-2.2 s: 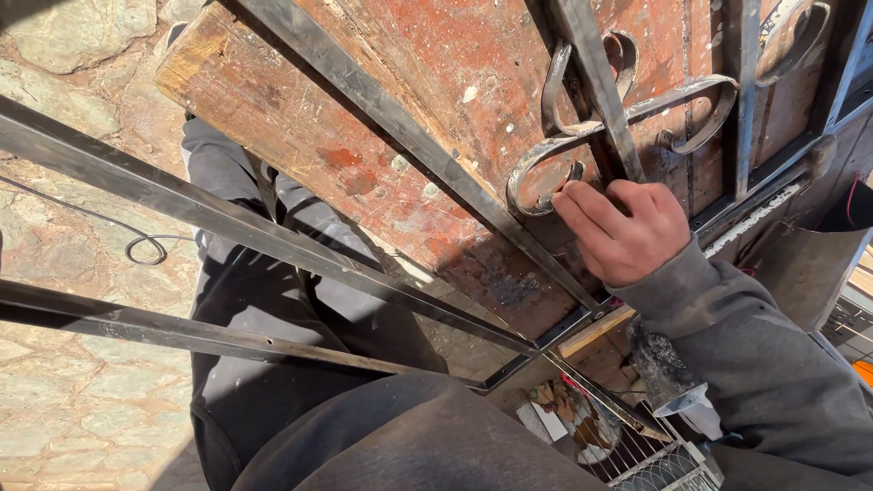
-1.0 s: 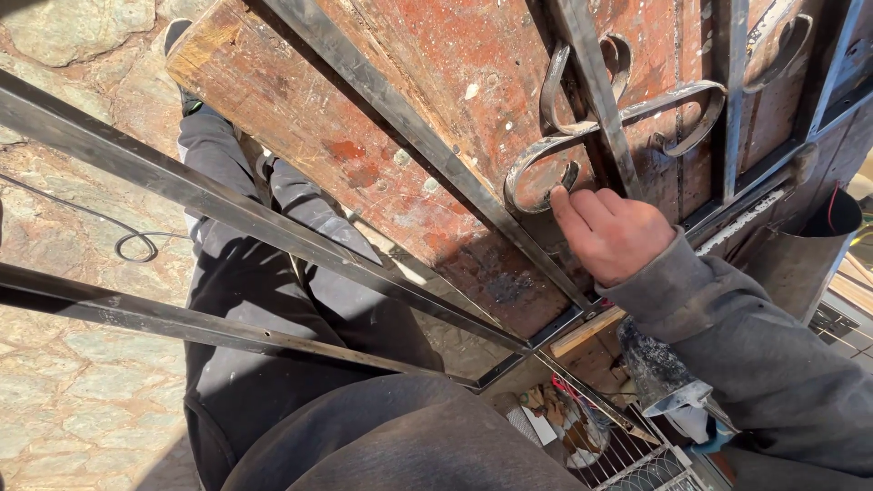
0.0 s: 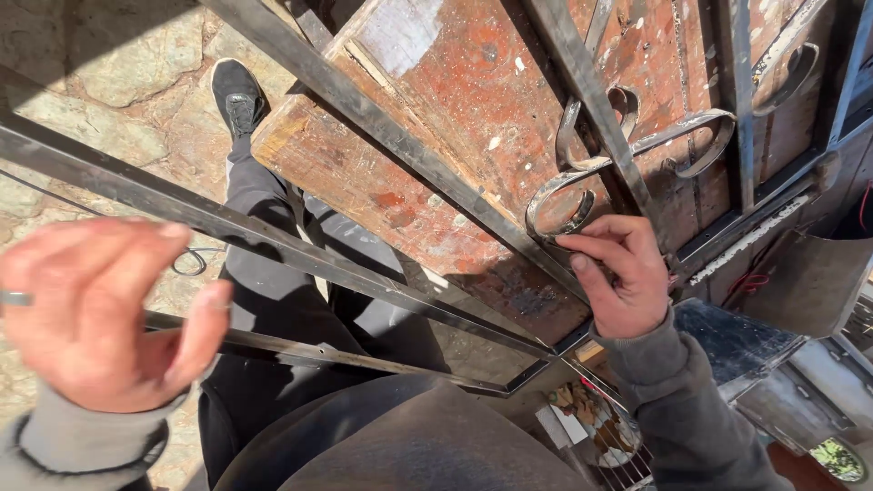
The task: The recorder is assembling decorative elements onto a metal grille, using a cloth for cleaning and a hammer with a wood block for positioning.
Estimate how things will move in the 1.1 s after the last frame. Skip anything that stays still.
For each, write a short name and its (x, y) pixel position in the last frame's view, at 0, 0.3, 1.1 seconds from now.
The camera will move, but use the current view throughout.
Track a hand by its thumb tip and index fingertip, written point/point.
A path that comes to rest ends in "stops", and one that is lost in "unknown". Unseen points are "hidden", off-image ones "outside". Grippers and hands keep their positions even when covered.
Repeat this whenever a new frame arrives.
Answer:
small dark sandpaper piece: (562, 243) (569, 309) hidden
left hand: (226, 282)/(182, 232) (574, 332)/(595, 308) (594, 273)/(596, 267)
right hand: (571, 258)/(564, 239) (551, 322)/(571, 314) (582, 309)/(624, 313)

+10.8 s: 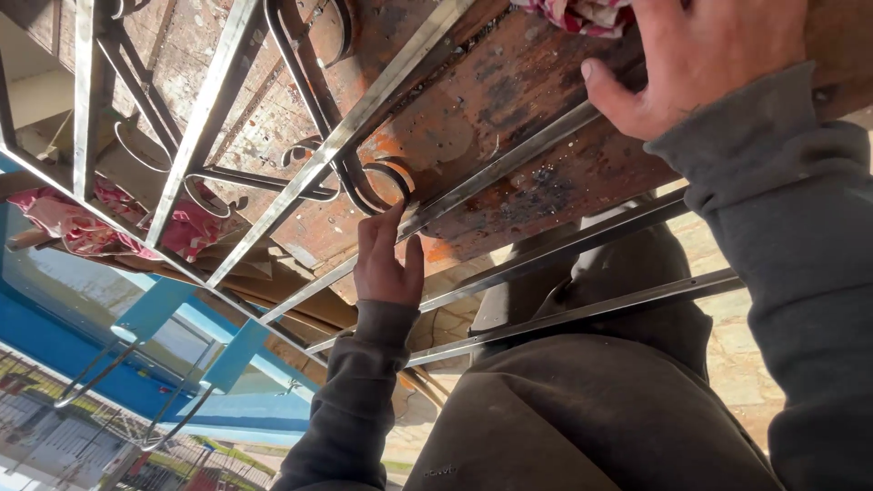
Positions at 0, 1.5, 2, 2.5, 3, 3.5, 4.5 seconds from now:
small dark sandpaper piece: hidden hidden hidden (329, 307) (419, 220) (614, 86) hidden
red and white checkered cloth: (580, 14) (387, 190) (324, 99) outside stops
left hand: (414, 232)/(398, 199) (315, 351)/(307, 346) (312, 353)/(302, 348) (328, 314)/(327, 300) (396, 236)/(395, 207) (589, 198)/(586, 146) (463, 267)/(451, 218)

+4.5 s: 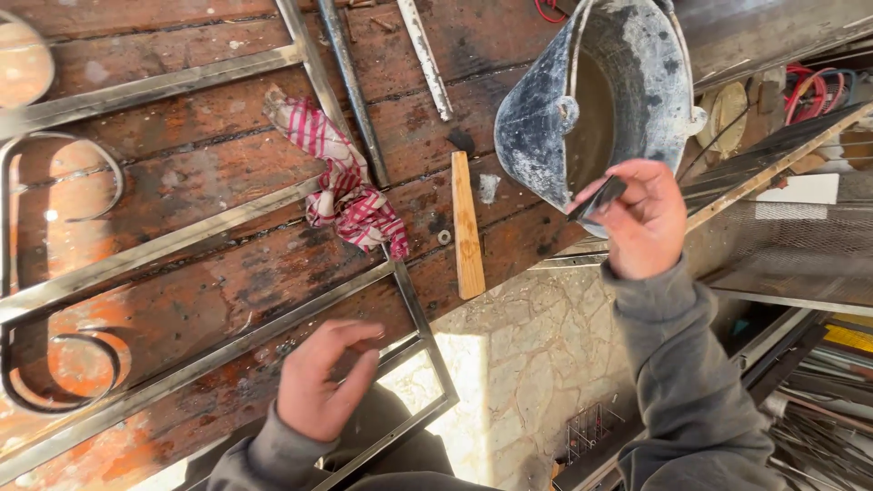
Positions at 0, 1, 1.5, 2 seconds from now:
small dark sandpaper piece: (597, 200) (258, 363) (211, 402) (190, 437)
left hand: (373, 356)/(376, 331) (227, 382)/(230, 370) (196, 453)/(167, 433) (169, 463)/(145, 461)
right hand: (601, 203)/(614, 176) (294, 343)/(290, 322) (237, 389)/(245, 373) (210, 435)/(217, 418)

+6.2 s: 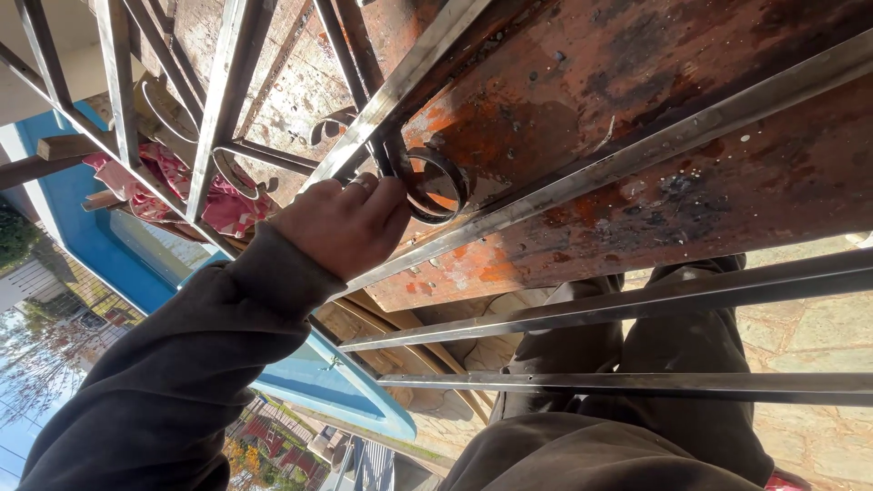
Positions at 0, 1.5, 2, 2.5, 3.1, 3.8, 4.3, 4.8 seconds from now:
small dark sandpaper piece: hidden hidden hidden hidden hidden (411, 221) (503, 198) (347, 208)
tapered wood block: hidden hidden hidden hidden hidden hidden (578, 374) (402, 296)
left hand: (391, 214)/(397, 201) (394, 234)/(398, 221) (413, 225)/(412, 210) (405, 219)/(404, 196) (396, 165)/(390, 149) (414, 234)/(401, 200) (474, 204)/(499, 174) (349, 262)/(357, 194)

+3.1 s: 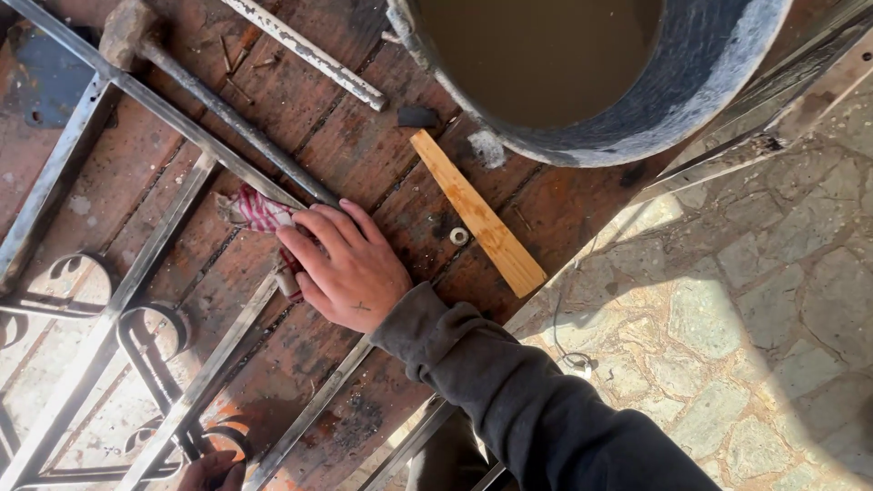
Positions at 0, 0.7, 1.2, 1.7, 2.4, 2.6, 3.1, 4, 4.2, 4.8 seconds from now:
small dark sandpaper piece: hidden (244, 475) (279, 431) (186, 473) outside outside outside hidden hidden hidden
tapered wood block: (479, 215) (421, 186) outside outside outside outside outside (174, 482) (169, 481) outside
left hand: (242, 441)/(237, 431) (247, 485)/(237, 462) (266, 440)/(277, 419) outside/(193, 462) outside outside outside outside/(179, 475) outside/(166, 473) (166, 474)/(174, 457)
right hand: (301, 279)/(285, 230) (433, 225)/(422, 177) outside/(300, 455) outside/(236, 473) outside outside outside/(194, 482) (197, 465)/(190, 462) (195, 459)/(200, 459) (201, 456)/(206, 451)

